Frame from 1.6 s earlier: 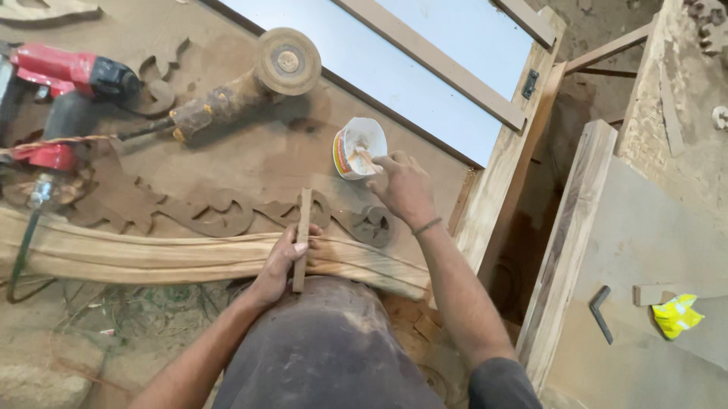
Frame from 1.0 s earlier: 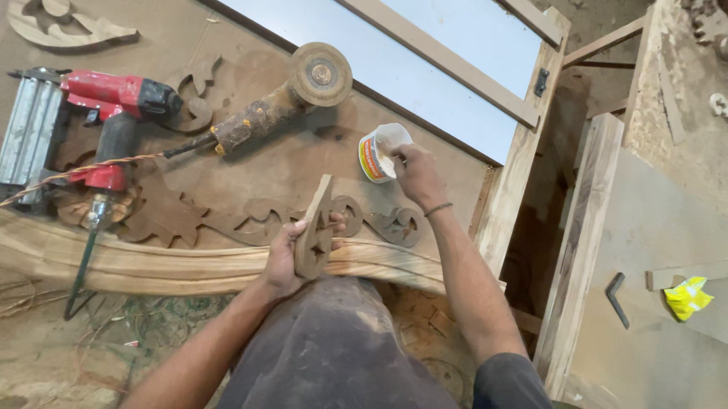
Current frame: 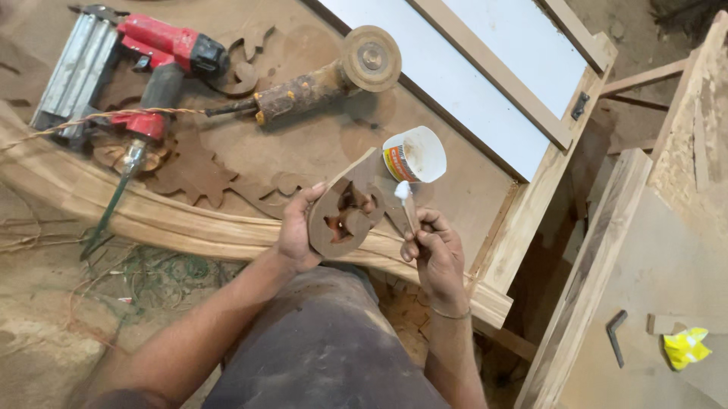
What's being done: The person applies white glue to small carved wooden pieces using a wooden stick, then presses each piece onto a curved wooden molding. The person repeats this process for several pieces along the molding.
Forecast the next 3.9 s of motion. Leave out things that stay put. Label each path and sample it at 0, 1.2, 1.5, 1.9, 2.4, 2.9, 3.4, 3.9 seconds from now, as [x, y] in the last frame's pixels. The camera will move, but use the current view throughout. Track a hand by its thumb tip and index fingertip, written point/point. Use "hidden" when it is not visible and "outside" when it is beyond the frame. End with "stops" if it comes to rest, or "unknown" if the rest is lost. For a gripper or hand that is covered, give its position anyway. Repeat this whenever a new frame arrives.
carved wooden scroll piece: [342, 211] [302, 229] [296, 217] [294, 209] [278, 185] [268, 164] [275, 159] [271, 159]
flat wooden glue stick: [411, 212] [355, 190] [350, 186] [369, 195] [364, 209] [354, 221] [330, 210] [364, 213]
left hand: [322, 183]/[366, 187] [279, 198]/[329, 197] [265, 179]/[314, 173] [263, 174]/[307, 160] [239, 152]/[285, 134] [219, 137]/[266, 109] [222, 136]/[263, 102] [217, 136]/[259, 103]
right hand: [421, 233]/[417, 217] [384, 205]/[392, 190] [373, 196]/[379, 183] [392, 209]/[398, 199] [387, 221]/[393, 213] [378, 232]/[385, 223] [349, 224]/[355, 215] [385, 227]/[393, 220]

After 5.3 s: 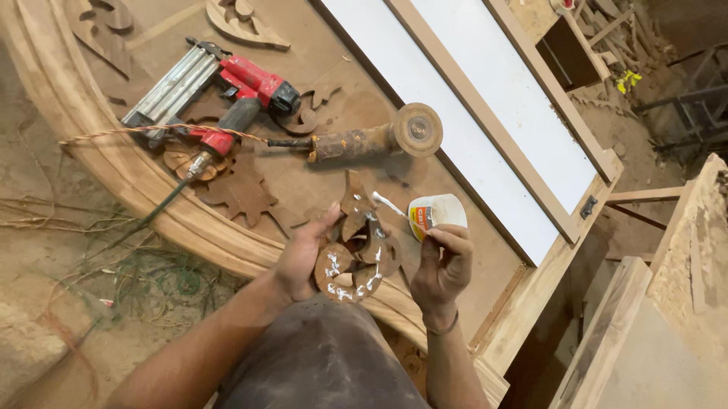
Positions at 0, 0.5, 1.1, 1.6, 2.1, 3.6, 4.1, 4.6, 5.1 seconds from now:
carved wooden scroll piece: [353, 244] [346, 252] [342, 276] [400, 308] [442, 352] [467, 325] [463, 329] [465, 326] [464, 322]
flat wooden glue stick: [399, 212] [383, 231] [466, 228] [442, 238] stops
left hand: [336, 208]/[374, 214] [335, 209]/[373, 214] [327, 232]/[360, 235] [394, 272]/[403, 277] [444, 312]/[444, 306] [437, 299]/[439, 284] [433, 302]/[435, 289] [437, 302]/[439, 287] [439, 300]/[443, 278]
right hand: [424, 233]/[431, 231] [414, 247]/[417, 245] [489, 245]/[487, 236] [434, 296]/[411, 278] [466, 341]/[438, 328] [446, 332]/[463, 311] [445, 330]/[463, 314] [448, 323]/[462, 311] [449, 321]/[463, 309]

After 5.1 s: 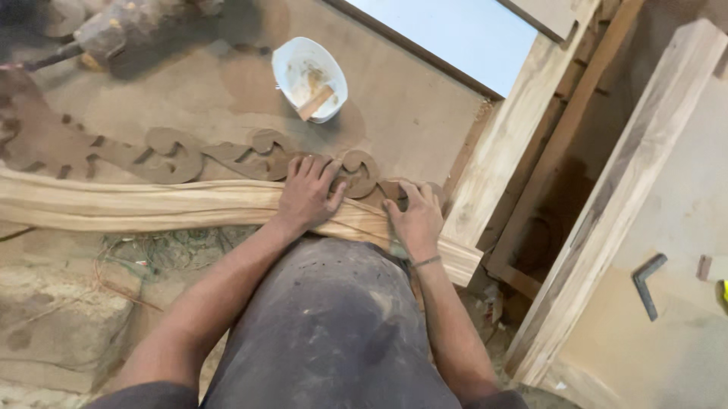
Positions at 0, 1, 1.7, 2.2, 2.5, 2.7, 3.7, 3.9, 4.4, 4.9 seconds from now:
left hand: [349, 183]/[344, 154] [267, 156]/[251, 123] [175, 151]/[141, 122] [163, 169]/[137, 128] [155, 179]/[138, 131] [123, 167]/[115, 128] [87, 153]/[75, 130] [85, 152]/[76, 131] [82, 150]/[73, 131] [85, 173]/[71, 133]
right hand: [388, 200]/[404, 181] [329, 179]/[340, 143] [245, 170]/[243, 128] [165, 157]/[157, 117] [172, 158]/[165, 121] [161, 154]/[157, 118] [145, 150]/[143, 117] [150, 151]/[149, 120] [147, 150]/[143, 118] [198, 140]/[209, 107]

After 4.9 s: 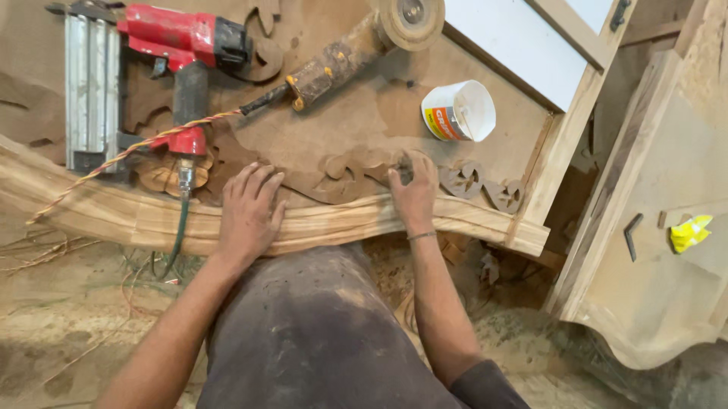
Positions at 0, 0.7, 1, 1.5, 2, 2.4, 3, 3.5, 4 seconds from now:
left hand: [288, 202]/[284, 168] [377, 181]/[377, 157] [379, 183]/[378, 162] [384, 181]/[378, 156] [432, 177]/[432, 142] [429, 182]/[430, 144] stops
right hand: [383, 166]/[399, 139] [385, 180]/[408, 151] [387, 180]/[409, 153] [428, 166]/[441, 148] [437, 183]/[445, 162] [436, 182]/[441, 165] stops

